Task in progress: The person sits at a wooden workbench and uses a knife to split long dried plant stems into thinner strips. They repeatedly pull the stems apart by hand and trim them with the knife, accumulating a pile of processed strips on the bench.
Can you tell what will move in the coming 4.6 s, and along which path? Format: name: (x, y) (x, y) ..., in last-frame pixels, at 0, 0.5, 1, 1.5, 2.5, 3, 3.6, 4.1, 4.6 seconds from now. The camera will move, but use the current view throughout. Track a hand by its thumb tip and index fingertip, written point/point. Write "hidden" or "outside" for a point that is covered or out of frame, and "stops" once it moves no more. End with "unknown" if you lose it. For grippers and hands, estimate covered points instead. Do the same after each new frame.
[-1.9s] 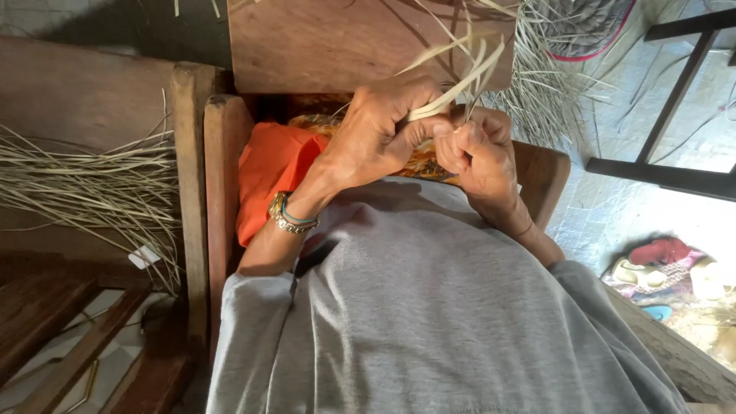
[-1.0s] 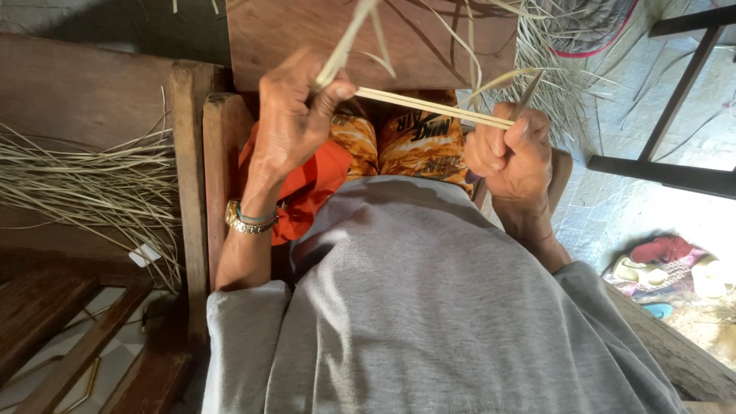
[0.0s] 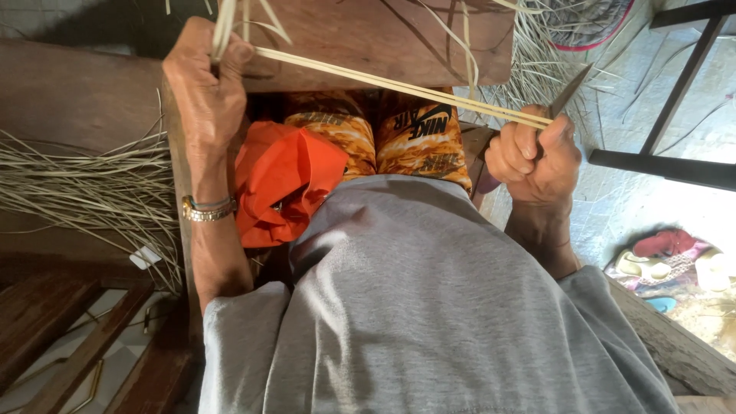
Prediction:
knife with purple handle: (554, 112) (642, 114) (641, 187) (463, 175) (415, 116) (507, 58) hidden hidden (391, 58)
split dried plant strip: (357, 76) (380, 66) (38, 22) hidden hidden hidden hidden hidden hidden
split dried plant strip: hidden hidden hidden hidden (430, 42) (439, 91) (534, 13) outside (437, 19)
left hand: (241, 33)/(238, 47) (169, 18)/(172, 21) outside (81, 58)/(70, 50) (370, 85)/(372, 94) (403, 108)/(397, 117) (326, 85)/(324, 94) (358, 53)/(359, 68) (384, 73)/(389, 88)
right hand: (558, 123)/(527, 156) (660, 119)/(608, 169) outside/(731, 185) (470, 138)/(461, 152) (406, 136)/(421, 149) (468, 54)/(465, 84) unknown

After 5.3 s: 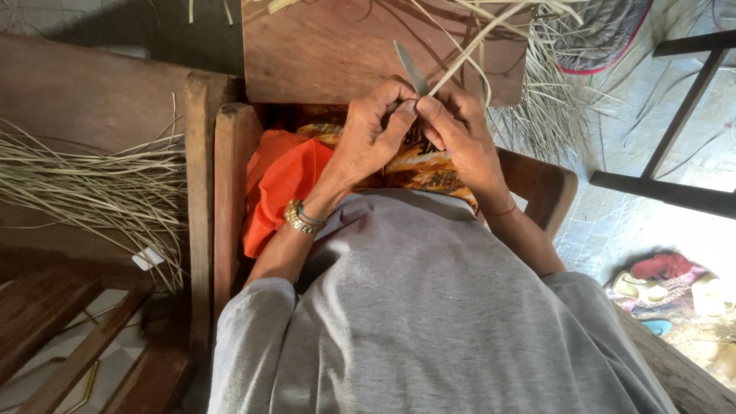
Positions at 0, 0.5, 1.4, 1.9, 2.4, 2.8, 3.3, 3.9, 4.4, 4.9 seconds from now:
knife with purple handle: (419, 85) (428, 91) (430, 95) (439, 108) (502, 90) (434, 117) (499, 111) (534, 96) (537, 91) (464, 111)
split dried plant strip: (466, 54) (464, 56) (471, 64) (472, 67) (462, 119) (465, 82) (449, 148) (427, 130) (392, 121) (444, 124)
left hand: (412, 106)/(422, 113) (423, 106)/(435, 116) (417, 108)/(425, 119) (429, 120)/(434, 130) (409, 128)/(411, 141) (432, 132)/(428, 153) (386, 153)/(397, 174) (303, 144)/(310, 159) (226, 134)/(242, 150) (425, 123)/(442, 100)
right hand: (424, 96)/(423, 122) (430, 102)/(429, 136) (434, 105)/(433, 131) (438, 121)/(448, 145) (489, 120)/(481, 144) (437, 128)/(445, 157) (500, 129)/(489, 162) (537, 107)/(515, 145) (541, 102)/(516, 138) (466, 122)/(469, 156)

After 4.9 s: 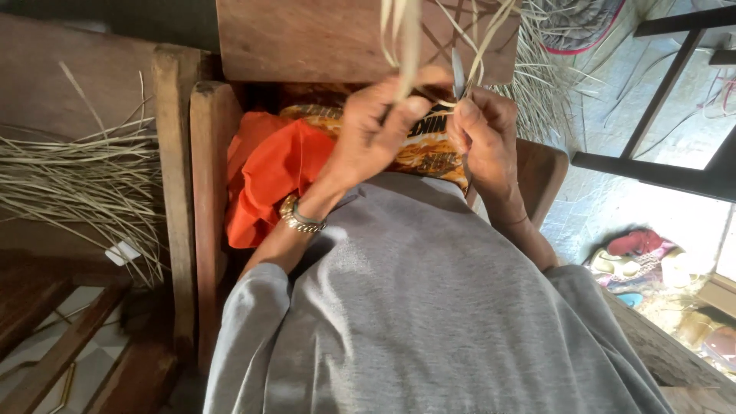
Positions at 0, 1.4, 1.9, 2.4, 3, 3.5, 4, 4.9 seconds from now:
knife with purple handle: (460, 90) (478, 79) (494, 80) (517, 68) (501, 98) (463, 79) (490, 82) (553, 59)
split dried plant strip: (439, 103) (414, 100) (399, 91) (370, 78) (398, 48) (451, 77) (430, 102) (411, 55)
left hand: (420, 102)/(438, 77) (355, 101)/(346, 117) (299, 86)/(289, 106) (207, 61)/(205, 86) (178, 8)/(186, 33) (455, 92)/(428, 109) (394, 99)/(381, 111) (295, 72)/(296, 85)
right hand: (462, 101)/(464, 137) (477, 93)/(469, 126) (498, 85)/(484, 120) (524, 76)/(500, 114) (527, 68)/(502, 100) (464, 93)/(459, 125) (504, 96)/(485, 130) (575, 51)/(548, 95)

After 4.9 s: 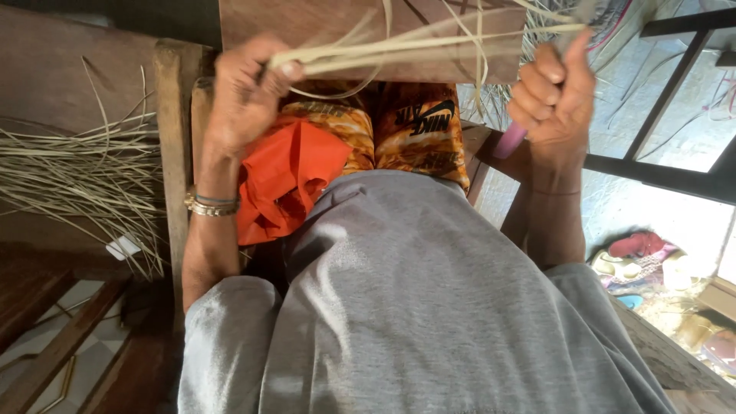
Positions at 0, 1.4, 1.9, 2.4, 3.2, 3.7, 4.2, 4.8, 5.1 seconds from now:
knife with purple handle: (558, 52) (567, 57) (718, 55) (601, 53) (414, 50) (488, 32) (523, 19) (525, 48) (464, 33)
split dried plant strip: (414, 46) (476, 89) outside outside (442, 15) (422, 64) (377, 32) outside (436, 26)
left hand: (296, 62)/(297, 76) (442, 104)/(457, 87) (248, 27)/(271, 25) (337, 36)/(343, 35) (406, 77)/(408, 97) (340, 88)/(352, 97) (201, 70)/(199, 87) (81, 21)/(63, 20) (411, 40)/(430, 20)
right hand: (581, 43)/(553, 89) (523, 48)/(506, 63) outside (505, 12)/(495, 39) (426, 74)/(426, 97) (494, 49)/(480, 84) (546, 8)/(513, 50) outside/(524, 40) (469, 37)/(456, 63)

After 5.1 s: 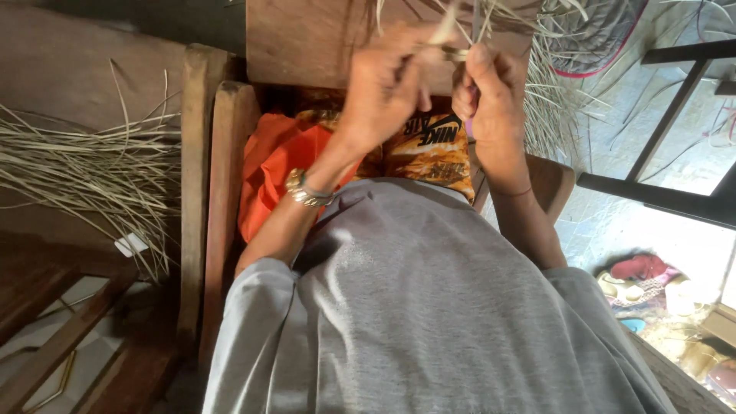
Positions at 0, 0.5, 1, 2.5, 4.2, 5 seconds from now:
knife with purple handle: (474, 52) (475, 68) (522, 61) (527, 105) (430, 98) (426, 102)
split dried plant strip: (449, 44) (469, 53) (427, 55) hidden (441, 66) (436, 68)
left hand: (425, 56)/(444, 38) (454, 59)/(444, 71) (343, 51)/(351, 58) outside/(505, 10) (349, 122)/(335, 142) (281, 231)/(292, 236)
right hand: (479, 56)/(466, 80) (481, 61)/(469, 94) (537, 40)/(514, 80) (526, 64)/(520, 64) (423, 92)/(431, 123) (416, 95)/(425, 122)

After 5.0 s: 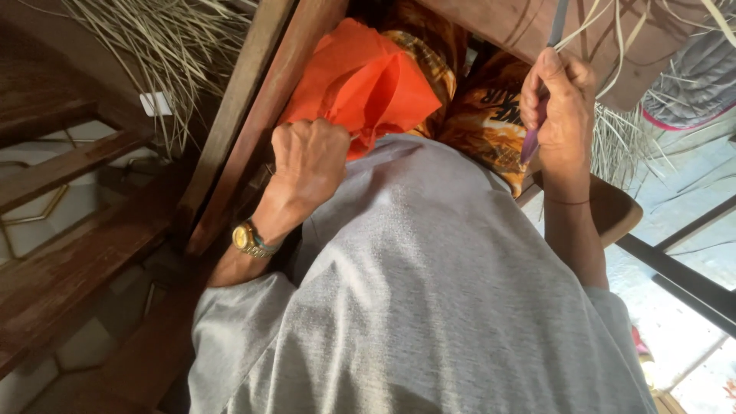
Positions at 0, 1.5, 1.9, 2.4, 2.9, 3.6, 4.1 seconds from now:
knife with purple handle: (549, 63) (509, 59) (547, 10) (569, 19) (611, 30) outside outside
split dried plant strip: (584, 25) outside outside hidden hidden hidden hidden
left hand: (320, 147)/(330, 157) outside/(560, 16) outside outside outside outside outside
right hand: (543, 50)/(533, 87) (502, 74)/(529, 111) (540, 27)/(548, 76) (555, 29)/(544, 72) (583, 22)/(582, 50) outside outside

